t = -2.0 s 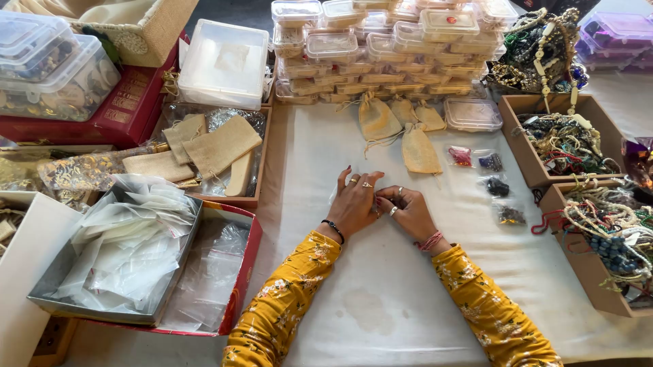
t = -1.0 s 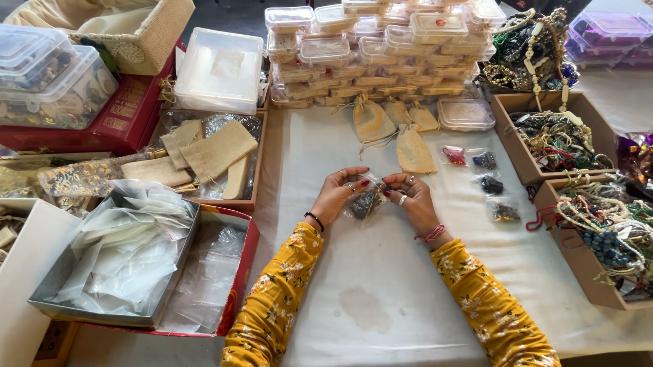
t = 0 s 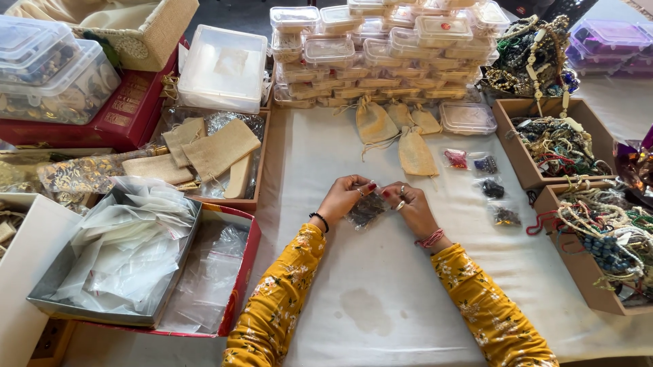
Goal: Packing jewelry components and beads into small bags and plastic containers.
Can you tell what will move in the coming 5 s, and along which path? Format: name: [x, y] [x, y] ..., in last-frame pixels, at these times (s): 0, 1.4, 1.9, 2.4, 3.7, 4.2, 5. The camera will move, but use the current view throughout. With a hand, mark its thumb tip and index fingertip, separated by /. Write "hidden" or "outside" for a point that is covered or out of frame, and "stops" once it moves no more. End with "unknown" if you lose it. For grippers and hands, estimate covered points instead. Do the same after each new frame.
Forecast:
clear bag of dark beads: [366, 208] [366, 204] [366, 205] [367, 201] [370, 210] [371, 206] [377, 196]
right hand: [387, 194]/[380, 194] [384, 196]/[381, 188] [379, 204]/[376, 189] [384, 198]/[385, 188] [389, 189]/[385, 195] [396, 183]/[385, 190] [396, 185]/[395, 179]

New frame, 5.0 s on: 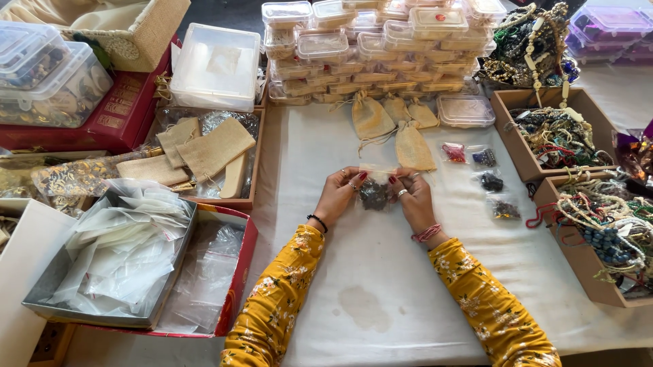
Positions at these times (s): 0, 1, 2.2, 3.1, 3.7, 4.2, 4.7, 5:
left hand: [362, 176]/[368, 174] [364, 187]/[370, 163] [372, 185]/[372, 160] [371, 181]/[368, 179] [369, 176]/[369, 180] [373, 180]/[368, 190] [376, 186]/[374, 180] [365, 180]/[372, 176]
right hand: [394, 181]/[393, 174] [379, 193]/[379, 170] [383, 192]/[384, 169] [386, 187]/[381, 176] [386, 185]/[380, 184] [393, 177]/[386, 181] [391, 180]/[384, 177] [382, 186]/[377, 176]

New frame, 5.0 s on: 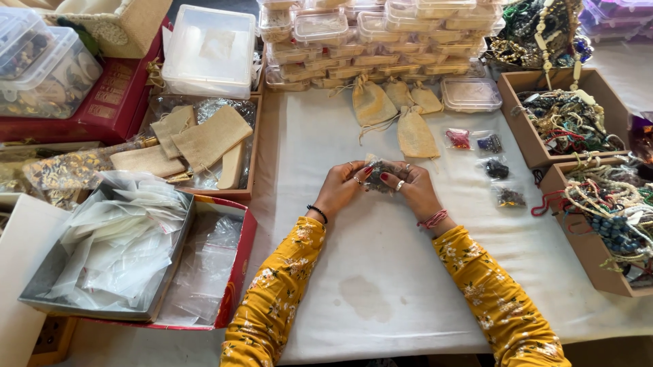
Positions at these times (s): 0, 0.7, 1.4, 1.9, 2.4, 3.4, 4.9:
clear bag of dark beads: [379, 175] [374, 174] [375, 176] [388, 171] [389, 167] [378, 192] [380, 184]
large beige drawstring pouch: [212, 137] [212, 137] [295, 147] [351, 154] [336, 159] [330, 162] [338, 164]
left hand: [368, 169]/[375, 165] [277, 142]/[237, 140] [357, 158]/[322, 133] [343, 158]/[327, 130] [356, 189]/[340, 172] [356, 179]/[353, 174] [367, 175]/[369, 169]
right hand: [385, 176]/[380, 165] [380, 175]/[378, 167] [383, 176]/[379, 166] [395, 169]/[392, 160] [398, 165]/[395, 155] [384, 187]/[373, 179] [378, 179]/[375, 169]

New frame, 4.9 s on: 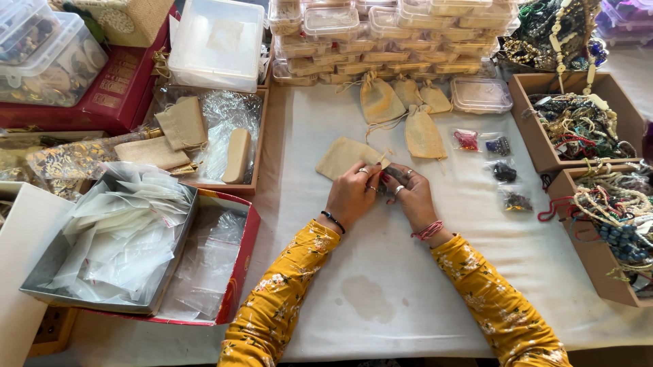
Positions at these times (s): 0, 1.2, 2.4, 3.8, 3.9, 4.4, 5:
large beige drawstring pouch: [349, 161] [352, 168] [371, 215] [376, 190] [375, 192] [368, 189] [353, 186]
left hand: [378, 173]/[380, 167] [391, 189]/[399, 172] [379, 195]/[380, 195] [362, 158]/[374, 157] [361, 157]/[375, 157] [346, 150]/[359, 146] [313, 139]/[327, 142]
right hand: [388, 178]/[385, 167] [396, 175]/[388, 167] [388, 190]/[382, 187] [399, 177]/[396, 155] [397, 178]/[395, 156] [402, 173]/[396, 164] [407, 172]/[405, 166]

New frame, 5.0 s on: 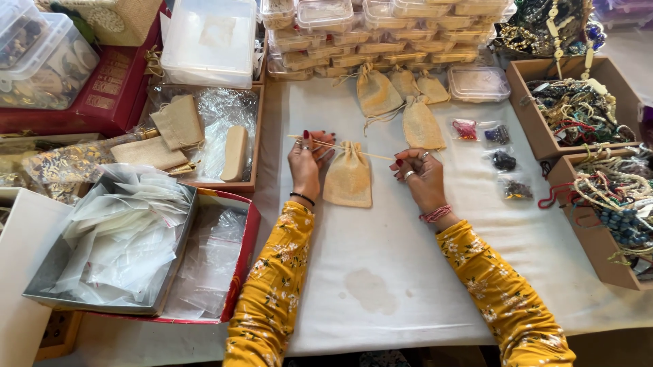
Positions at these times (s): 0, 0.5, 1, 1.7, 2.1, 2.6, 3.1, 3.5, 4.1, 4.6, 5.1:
large beige drawstring pouch: [348, 178] [359, 188] [365, 184] [358, 168] [360, 151] [380, 128] stops
small clear bag of red beads: [465, 129] [465, 129] [465, 129] [465, 129] [465, 129] [465, 129] [465, 129] [465, 129] [465, 129] [465, 129] [443, 145]
left hand: [307, 133]/[321, 135] [360, 160]/[355, 155] [365, 162]/[354, 141] [356, 150]/[359, 144] [367, 162]/[351, 133] [379, 181]/[373, 152] [381, 185]/[369, 152] [382, 186]/[374, 158] [381, 190]/[376, 159] [382, 189]/[377, 160] [367, 176]/[352, 131]
right hand: [402, 163]/[399, 157] [380, 181]/[383, 158] [380, 175]/[376, 157] [370, 186]/[383, 160] [368, 188]/[364, 169] [387, 159]/[385, 136] [387, 156]/[378, 140] [387, 155]/[379, 144] [385, 161]/[380, 145] [465, 141]/[468, 117] [446, 147]/[444, 137]

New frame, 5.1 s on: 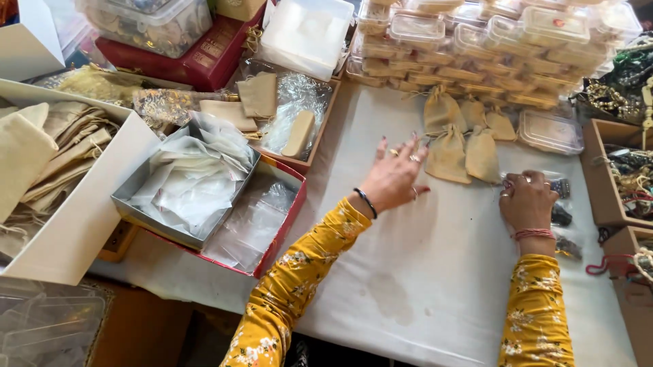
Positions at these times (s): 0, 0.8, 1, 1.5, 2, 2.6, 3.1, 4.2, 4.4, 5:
small clear bag of red beads: [507, 185] [456, 181] [416, 197] [413, 201] [415, 201] [414, 198] [414, 199] [446, 181] stops
small beige drawstring pouch: [228, 113] [228, 113] [228, 113] [228, 113] hidden hidden [317, 136] [425, 163] [424, 167] [435, 165]
folded beige cloth pouch: [258, 95] [258, 95] [258, 95] [258, 95] [258, 95] [301, 84] stops
plastic pack of gold-patterned pouches: [165, 105] [165, 105] [165, 105] [165, 105] [165, 105] [264, 122] [254, 126] [280, 121] stops
left hand: [426, 191]/[424, 146] [359, 114]/[320, 87] [356, 113]/[318, 86] [322, 94]/[297, 79] [247, 112]/[232, 103] [323, 109]/[308, 96] [325, 131]/[299, 114] [415, 161]/[426, 151] [408, 155]/[419, 138] [434, 177]/[418, 139]
right hand: [509, 187]/[509, 177] [464, 174]/[459, 169] [420, 190]/[418, 185] [418, 194]/[417, 188] [419, 194]/[418, 188] [418, 192]/[417, 187] [418, 192]/[417, 187] [454, 174]/[449, 169] [449, 174]/[438, 171] [443, 177]/[442, 173]

